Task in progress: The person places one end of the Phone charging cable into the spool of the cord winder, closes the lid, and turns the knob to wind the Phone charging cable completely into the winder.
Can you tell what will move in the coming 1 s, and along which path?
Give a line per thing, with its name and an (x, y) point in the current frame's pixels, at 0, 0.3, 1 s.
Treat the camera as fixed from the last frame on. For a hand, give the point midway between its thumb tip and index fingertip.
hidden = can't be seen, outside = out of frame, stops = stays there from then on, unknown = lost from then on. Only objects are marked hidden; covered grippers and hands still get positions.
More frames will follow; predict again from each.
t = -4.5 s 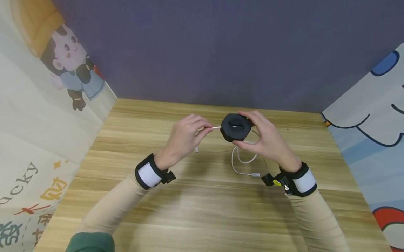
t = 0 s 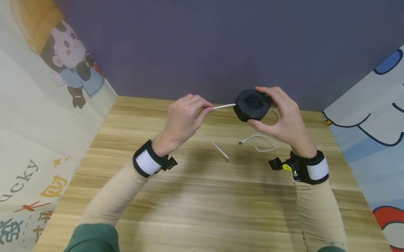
black hexagonal cord winder: (252, 106) (257, 103) (261, 101)
left hand: (215, 108) (206, 109) (203, 111)
right hand: (255, 104) (260, 101) (267, 100)

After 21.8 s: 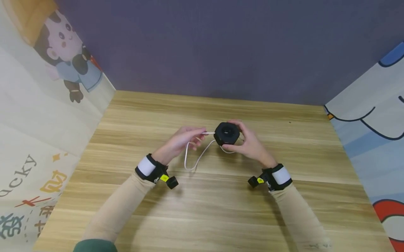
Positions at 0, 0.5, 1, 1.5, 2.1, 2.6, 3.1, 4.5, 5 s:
black hexagonal cord winder: (227, 134) (222, 145) (220, 149) (219, 150) (218, 151) (218, 152) (218, 153) (219, 152) (223, 155)
white phone charging cable: (208, 146) (206, 146) (204, 148) (204, 148) (203, 150) (203, 150) (203, 151) (224, 127) (226, 127)
left hand: (208, 133) (205, 145) (204, 150) (203, 151) (201, 152) (201, 153) (202, 153) (218, 150) (230, 155)
right hand: (228, 134) (223, 145) (221, 149) (220, 151) (218, 152) (218, 153) (218, 154) (222, 152) (231, 150)

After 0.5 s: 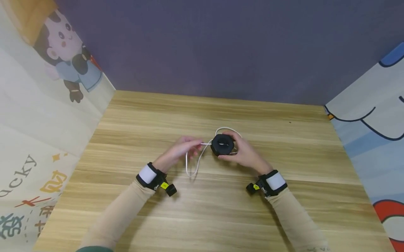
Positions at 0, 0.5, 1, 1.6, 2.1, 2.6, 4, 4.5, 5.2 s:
black hexagonal cord winder: (222, 146) (220, 149) (219, 150) (218, 151) (218, 152) (218, 153) (219, 152) (224, 155) hidden
white phone charging cable: (206, 146) (205, 148) (204, 149) (203, 150) (204, 151) (203, 151) (224, 128) (227, 127) (227, 127)
left hand: (205, 145) (204, 150) (203, 151) (202, 152) (202, 153) (202, 153) (218, 151) (231, 155) (227, 152)
right hand: (223, 145) (221, 150) (220, 151) (218, 152) (218, 153) (218, 154) (222, 152) (231, 150) (234, 151)

